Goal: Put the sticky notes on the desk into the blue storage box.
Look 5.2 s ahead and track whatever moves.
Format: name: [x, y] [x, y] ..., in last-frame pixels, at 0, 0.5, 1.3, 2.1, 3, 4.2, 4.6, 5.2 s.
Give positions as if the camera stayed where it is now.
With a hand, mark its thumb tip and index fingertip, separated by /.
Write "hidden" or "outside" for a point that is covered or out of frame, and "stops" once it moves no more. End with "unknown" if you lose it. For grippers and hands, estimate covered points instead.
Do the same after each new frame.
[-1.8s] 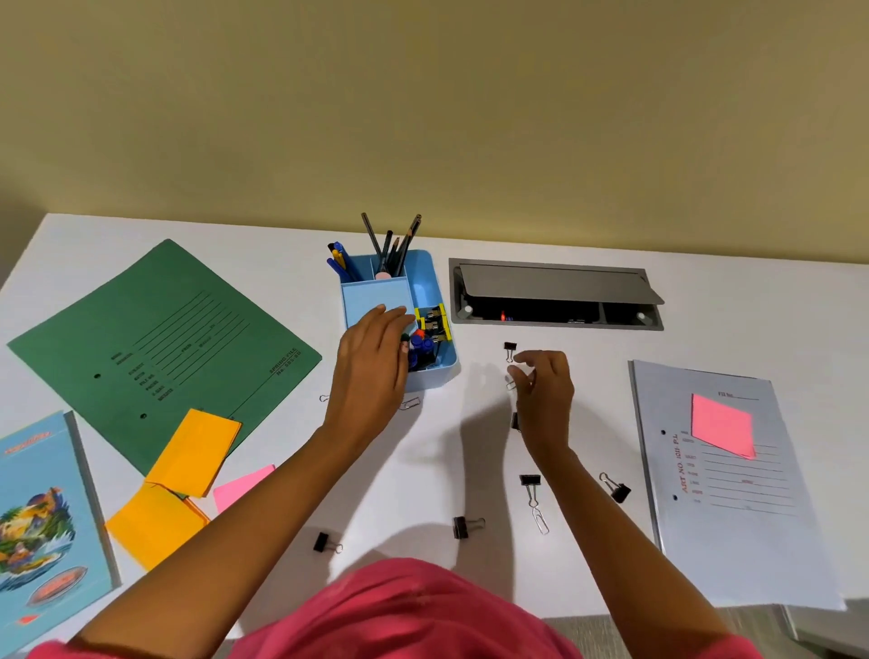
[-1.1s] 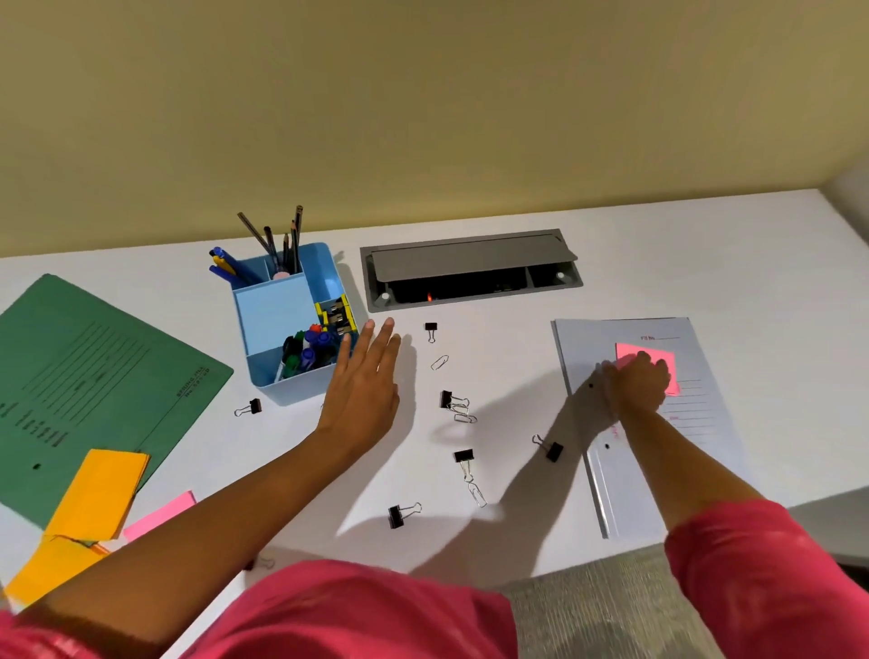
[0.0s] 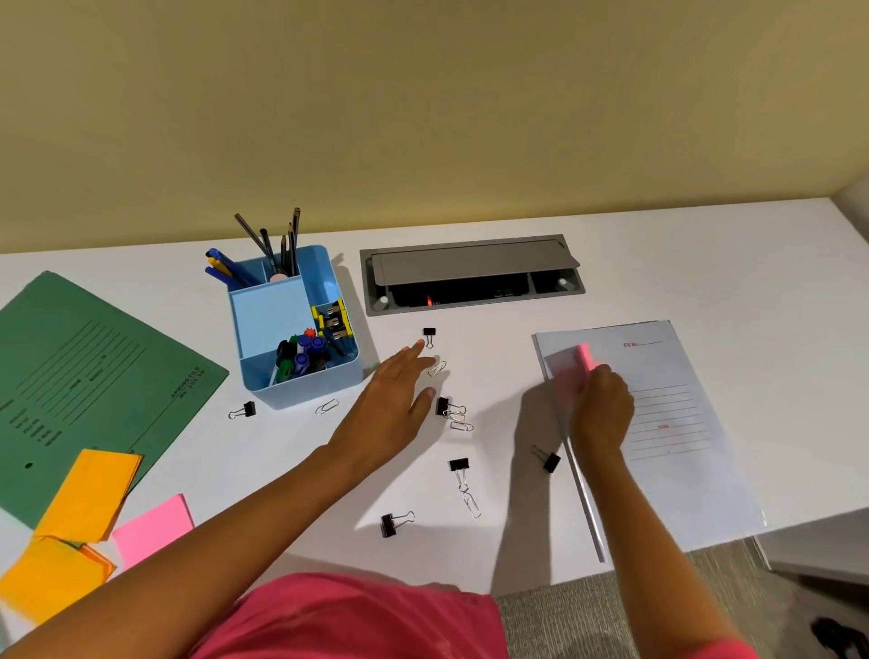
pink sticky note pad: [585, 360] [394, 347] [326, 245] [324, 271] [304, 277] stops
orange sticky note pad: [88, 495] [88, 495] [88, 495] [88, 495] [110, 471] [315, 267] [325, 276] [294, 293]
left hand: [432, 385]/[434, 351] [389, 366]/[394, 356] [265, 340]/[266, 316] [250, 351]/[257, 328] [101, 502]/[67, 490] [261, 364]/[260, 335] [262, 373]/[262, 342] [113, 509]/[83, 500]
right hand: [593, 384]/[593, 386] [416, 398]/[416, 378] [351, 241]/[348, 236] [321, 273]/[342, 250] [177, 414]/[161, 407] [328, 254]/[332, 255] [325, 273]/[346, 256] [253, 350]/[250, 345]

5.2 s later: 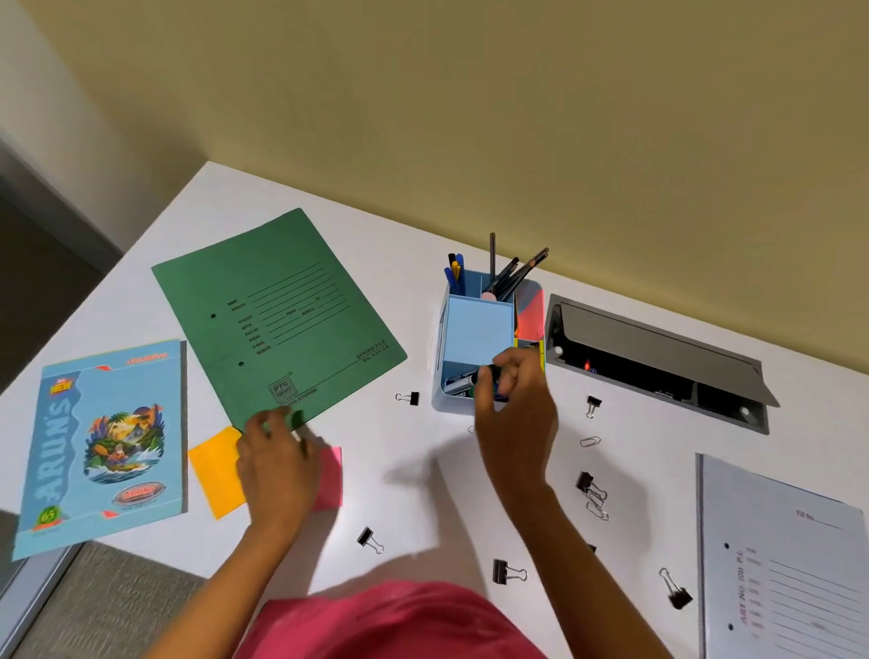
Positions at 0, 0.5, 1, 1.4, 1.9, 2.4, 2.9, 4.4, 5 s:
orange sticky note pad: [217, 472] [239, 457] [380, 425] [494, 332] [553, 286] [547, 304] [524, 308] stops
pink sticky note pad: [327, 477] [327, 477] [327, 477] [327, 477] hidden hidden hidden [336, 484] [450, 414]
left hand: [301, 437]/[281, 417] [240, 481]/[190, 477] [352, 427]/[354, 430] [423, 366]/[421, 333] [489, 324]/[501, 307] [510, 327]/[514, 311] [516, 332]/[516, 320] [306, 485]/[296, 480] [379, 431]/[375, 422]
right hand: [487, 369]/[497, 367] [387, 442]/[383, 431] [381, 415]/[389, 381] [525, 333]/[520, 329] [579, 294]/[579, 288] [565, 304]/[568, 297] [537, 302]/[547, 291] [390, 503]/[373, 485] [472, 405]/[472, 396]

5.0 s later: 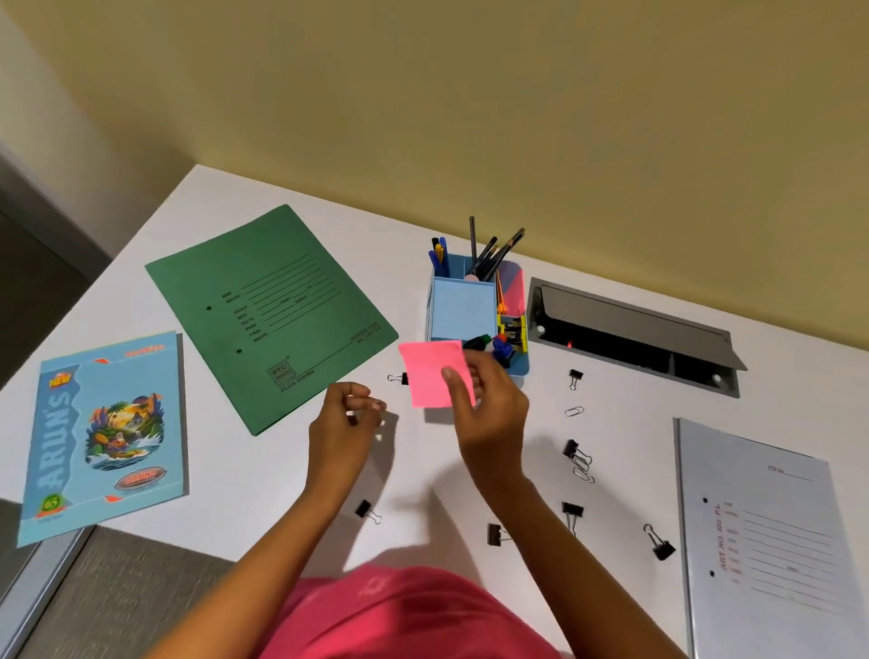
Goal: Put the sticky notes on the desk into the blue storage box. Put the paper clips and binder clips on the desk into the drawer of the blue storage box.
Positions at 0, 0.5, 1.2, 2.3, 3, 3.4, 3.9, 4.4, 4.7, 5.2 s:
pink sticky note pad: [436, 374] [518, 269] [510, 280] [517, 274] [455, 253] stops
blue storage box: [475, 315] [475, 315] [475, 315] [475, 315] [475, 315] [474, 321] [457, 311] [466, 305] stops
clear plastic drawer: hidden hidden hidden hidden hidden hidden [465, 286] [465, 286] [465, 286] [471, 313]
left hand: [371, 404]/[367, 395] [364, 426]/[364, 400] [362, 418]/[366, 391] [362, 418]/[367, 391] [426, 327]/[424, 337] [431, 328]/[421, 353] [467, 348]/[466, 358] [489, 341]/[497, 348] [434, 348]/[439, 345] [411, 367]/[420, 359]
right hand: [456, 368]/[456, 359] [533, 270]/[532, 264] [492, 274]/[517, 266] [525, 279]/[523, 288] [530, 362]/[544, 361] [516, 375]/[528, 361] [538, 319]/[538, 315] [547, 330]/[563, 327] [472, 374]/[471, 369] [443, 367]/[446, 351]

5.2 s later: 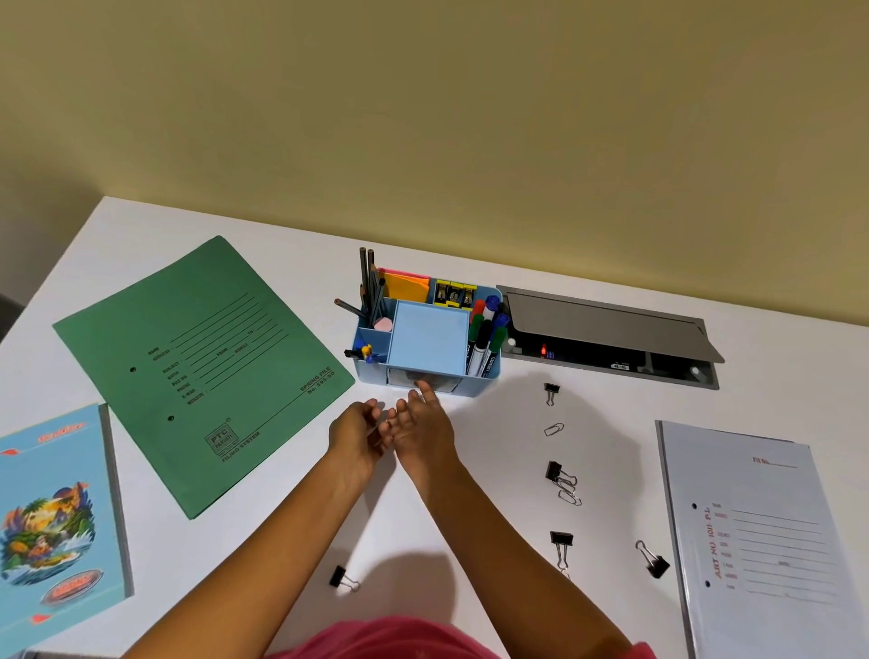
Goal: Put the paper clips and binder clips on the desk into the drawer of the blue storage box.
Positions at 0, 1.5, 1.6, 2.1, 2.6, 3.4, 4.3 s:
clear plastic drawer: [421, 382] [416, 425] [410, 426] [419, 439] [418, 462] [409, 479] [421, 469]
black binder clip: [557, 473] [436, 402] [413, 404] [406, 430] stops
black binder clip: [486, 581] [486, 581] [486, 581] [486, 581] [481, 569] [421, 425] hidden
black binder clip: [561, 542] [561, 542] [561, 542] [561, 542] [561, 542] [561, 542] [504, 462]
left hand: [373, 412]/[381, 404] [385, 408]/[395, 419] [385, 409]/[394, 418] [386, 409]/[394, 423] stops
right hand: [409, 405]/[411, 383] [444, 405]/[431, 386] [415, 398]/[410, 387] [459, 454]/[454, 440] [490, 580]/[482, 566] [446, 443]/[440, 423] [502, 473]/[499, 459]

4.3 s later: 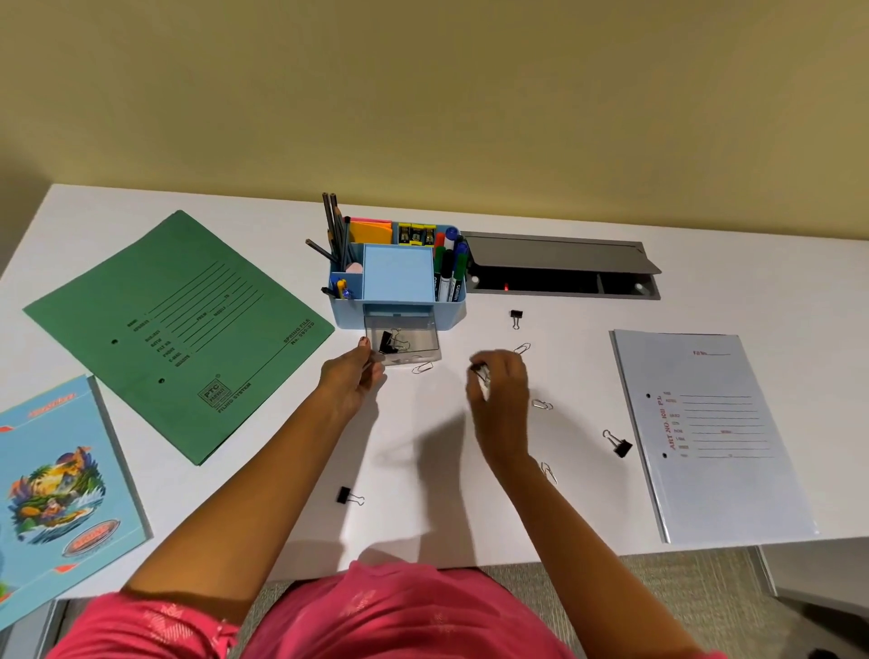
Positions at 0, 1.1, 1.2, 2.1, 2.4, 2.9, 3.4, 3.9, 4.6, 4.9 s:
clear plastic drawer: [403, 340] [399, 340] [399, 339] [398, 324] [389, 329] [401, 337] [400, 338] [398, 345] [400, 341] [390, 341]
black binder clip: [479, 371] [393, 334] [393, 334] hidden hidden hidden hidden hidden hidden hidden
black binder clip: [348, 496] [348, 496] [342, 496] [410, 330] [388, 320] hidden hidden hidden hidden hidden
black binder clip: [621, 446] [621, 446] [621, 446] [621, 446] [621, 446] [621, 446] [612, 439] [605, 432] [509, 355] [397, 340]
left hand: [367, 341]/[377, 356] [362, 333]/[372, 348] [362, 332]/[371, 348] [373, 318]/[374, 326] [371, 324]/[373, 330] [369, 345]/[378, 350] [369, 348]/[377, 350] [365, 359]/[370, 359] [366, 354]/[374, 357] [366, 352]/[377, 355]
right hand: [478, 376]/[474, 363] [356, 487]/[333, 472] [360, 504]/[330, 491] [426, 349]/[416, 343] [401, 333]/[393, 318] [455, 352]/[441, 346] [594, 447]/[601, 420] [603, 460]/[607, 438] [509, 363]/[509, 343] [407, 346]/[397, 324]

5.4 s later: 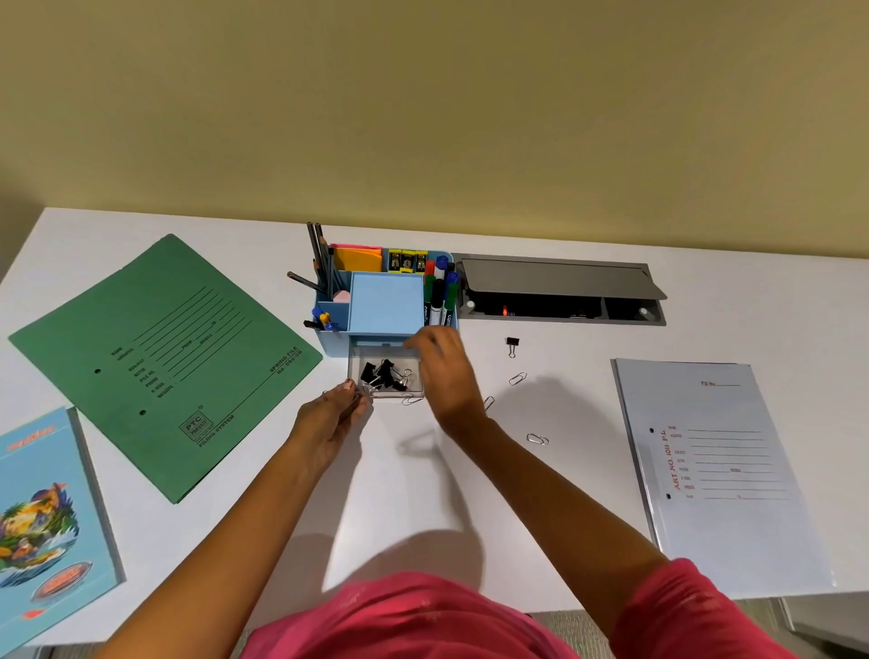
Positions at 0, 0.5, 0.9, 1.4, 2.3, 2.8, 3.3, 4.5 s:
black binder clip: [512, 344] [507, 344] [504, 344] [505, 362] [405, 361] [403, 349] stops
left hand: [352, 385]/[361, 389] [354, 387]/[363, 388] [354, 387]/[363, 387] [355, 388]/[364, 387] [355, 387]/[365, 386] [354, 378]/[367, 379] [355, 367]/[364, 372] [345, 360]/[352, 368]
right hand: [424, 348]/[410, 339] [495, 345]/[498, 324] [491, 367]/[504, 340] [512, 364]/[509, 361] [429, 361]/[417, 359] [342, 468]/[336, 437] [351, 450]/[342, 437] [431, 400]/[415, 384]

